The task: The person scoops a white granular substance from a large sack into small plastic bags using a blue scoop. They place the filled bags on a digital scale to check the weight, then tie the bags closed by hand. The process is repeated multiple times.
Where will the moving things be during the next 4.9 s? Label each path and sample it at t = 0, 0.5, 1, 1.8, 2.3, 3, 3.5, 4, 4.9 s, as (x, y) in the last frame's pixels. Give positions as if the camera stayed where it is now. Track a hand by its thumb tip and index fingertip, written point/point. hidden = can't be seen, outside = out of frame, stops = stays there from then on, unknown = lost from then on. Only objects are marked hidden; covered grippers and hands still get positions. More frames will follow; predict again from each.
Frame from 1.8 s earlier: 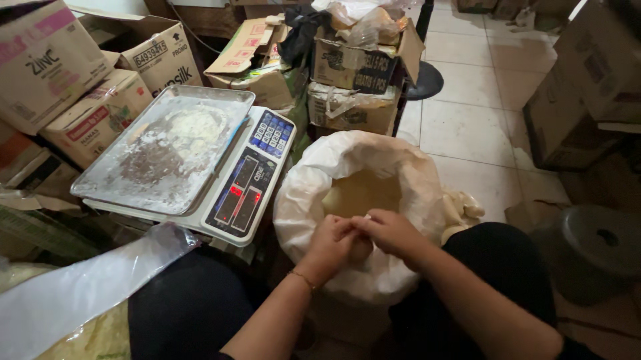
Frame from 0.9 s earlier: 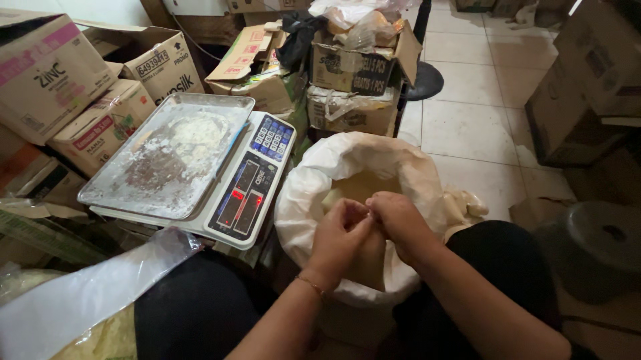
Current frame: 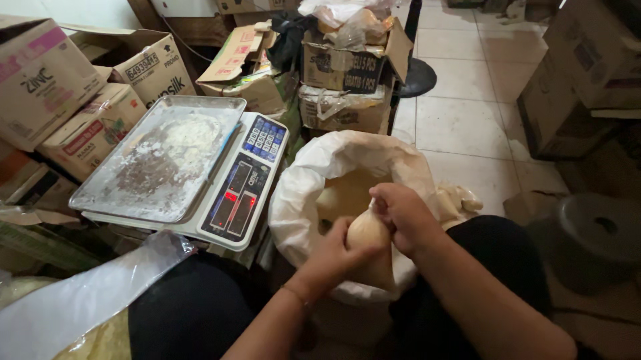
small filled plastic bag: (370, 250) (369, 254) (372, 248) (381, 220) (474, 186) hidden hidden hidden hidden
left hand: (379, 247)/(365, 222) (361, 209)/(364, 210) (370, 208)/(375, 209) (370, 207)/(369, 199) (365, 249)/(358, 242) (348, 245)/(346, 238) (318, 252)/(322, 246) (309, 246)/(311, 239) (271, 238)/(274, 225)
right hand: (374, 190)/(384, 198) (368, 193)/(371, 207) (374, 189)/(376, 205) (387, 199)/(376, 209) (478, 175)/(476, 182) (459, 196)/(461, 191) (298, 203)/(291, 198) (172, 256)/(182, 256) (181, 256)/(182, 254)

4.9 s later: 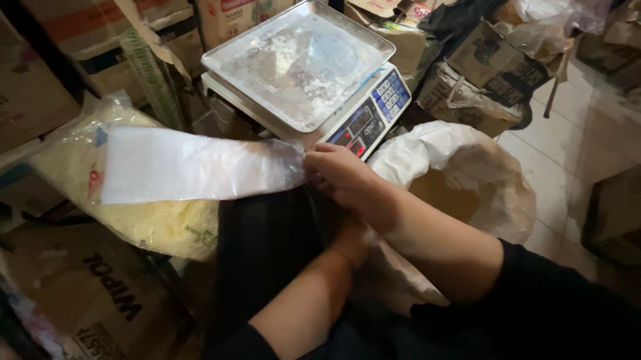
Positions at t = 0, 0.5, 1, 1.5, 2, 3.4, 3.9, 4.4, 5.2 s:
small clear plastic bag: hidden (337, 154) (461, 180) (461, 200) (491, 225) (457, 237) (446, 214) (432, 209) (432, 216)
left hand: (378, 188)/(381, 178) (347, 167)/(342, 149) (378, 150)/(390, 156) (458, 166)/(437, 175) (515, 185)/(485, 193) (452, 232)/(464, 238) (422, 216)/(441, 206) (413, 205)/(427, 199) (410, 211)/(424, 212)
right hand: (302, 162)/(304, 160) (382, 138)/(387, 140) (519, 174)/(529, 174) (482, 193)/(481, 182) (524, 199)/(507, 191) (461, 246)/(446, 242) (420, 226)/(415, 222) (407, 223)/(403, 220) (450, 202)/(448, 197)

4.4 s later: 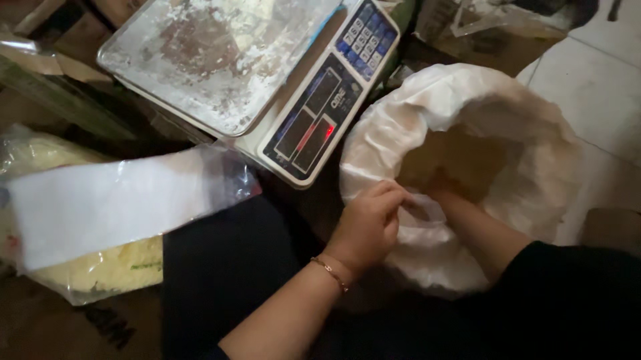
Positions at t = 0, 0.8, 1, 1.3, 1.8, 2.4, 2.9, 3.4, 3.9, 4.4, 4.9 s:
small clear plastic bag: (421, 213) (423, 220) (423, 218) (414, 197) (414, 196) (415, 201) (415, 204) (413, 200) (410, 197) (413, 196) (433, 190)
left hand: (395, 209)/(413, 199) (394, 214)/(412, 214) (393, 213)/(412, 212) (386, 199)/(402, 189) (386, 192)/(399, 188) (387, 196)/(400, 194) (389, 198)/(401, 194) (387, 196)/(400, 189) (383, 195)/(395, 184) (385, 191)/(400, 182) (406, 184)/(420, 179)
right hand: (412, 189)/(409, 183) (465, 158)/(463, 149) (468, 158)/(467, 150) (461, 173)/(458, 168) (456, 189)/(450, 186) (451, 205)/(444, 202) (449, 217)/(443, 212) (459, 182)/(463, 174) (415, 171)/(418, 164) (415, 176)/(417, 170) (481, 201)/(493, 168)

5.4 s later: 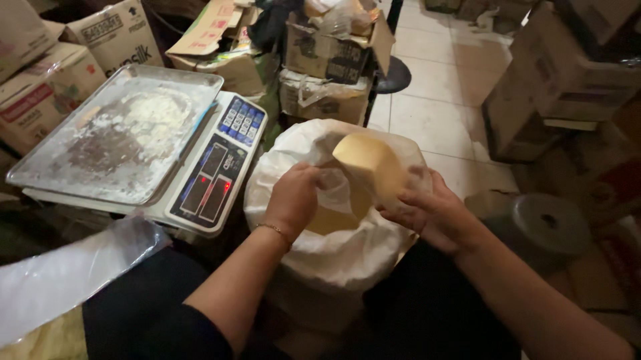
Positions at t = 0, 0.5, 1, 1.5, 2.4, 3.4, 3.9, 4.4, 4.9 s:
small clear plastic bag: (334, 190) (334, 200) (339, 207) (339, 205) (331, 202) (320, 199) (326, 187) (326, 160) (193, 121)
clear plastic scoop container: (379, 168) (390, 182) (384, 180) (376, 160) (370, 153) hidden hidden hidden hidden
left hand: (312, 181)/(319, 185) (325, 179)/(330, 178) (338, 182)/(340, 172) (338, 180)/(336, 167) (328, 180)/(332, 170) (321, 174)/(324, 169) (301, 147)/(305, 133) (291, 170)/(323, 174) (201, 154)/(171, 121)
right hand: (406, 192)/(408, 167) (419, 203)/(425, 169) (404, 193)/(409, 156) (390, 168)/(395, 128) (396, 171)/(396, 124) (351, 183)/(343, 150) (328, 156)/(329, 164) (324, 103)/(337, 122) (190, 63)/(209, 84)

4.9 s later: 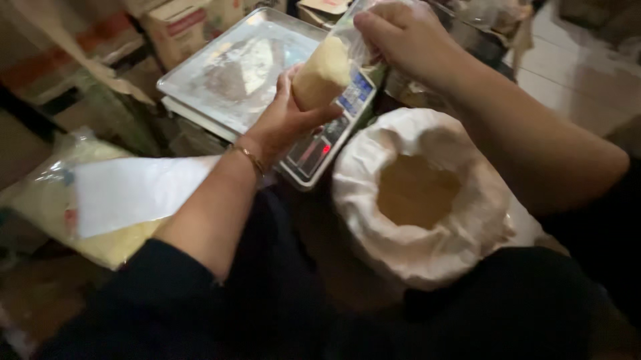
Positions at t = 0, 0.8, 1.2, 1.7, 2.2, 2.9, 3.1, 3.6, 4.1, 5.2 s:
small clear plastic bag: (324, 75) (263, 83) (264, 85) stops
blue plastic spoon: hidden hidden hidden hidden hidden hidden hidden (383, 206) (387, 214) (411, 114)
left hand: (332, 109)/(306, 70) (245, 106)/(229, 74) (253, 108)/(228, 64) (363, 196)/(365, 170) (362, 224)/(365, 201) (361, 204)/(354, 188) (360, 203)/(353, 188) (362, 202)/(354, 186) (363, 205)/(357, 185) (361, 207)/(353, 185)
right hand: (360, 17)/(364, 42) (302, 53)/(303, 72) (326, 64)/(322, 80) (401, 157)/(396, 168) (380, 228)/(378, 231) (347, 206)/(348, 207) (344, 202)/(346, 203) (396, 217)/(398, 220) (411, 225)/(413, 227) (455, 135)/(447, 142)

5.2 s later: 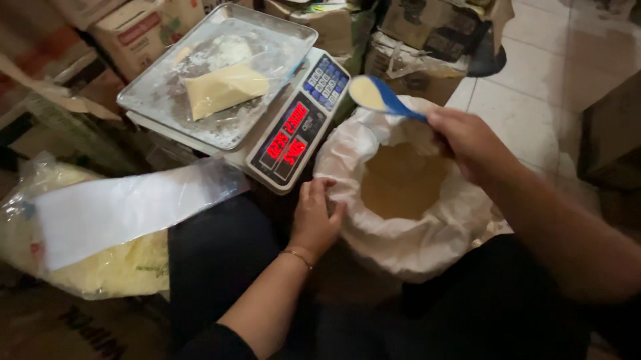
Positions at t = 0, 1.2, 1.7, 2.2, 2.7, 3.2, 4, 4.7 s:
blue plastic spoon: (386, 101) (286, 50) (356, 65) (383, 84) (345, 71) (428, 130) (294, 62) (313, 61)
right hand: (433, 119)/(425, 127) (322, 50)/(313, 41) (400, 72)/(396, 78) (426, 94)/(415, 96) (392, 78)/(384, 86) (480, 125)/(480, 135) (324, 49)/(325, 54) (357, 58)/(357, 69)

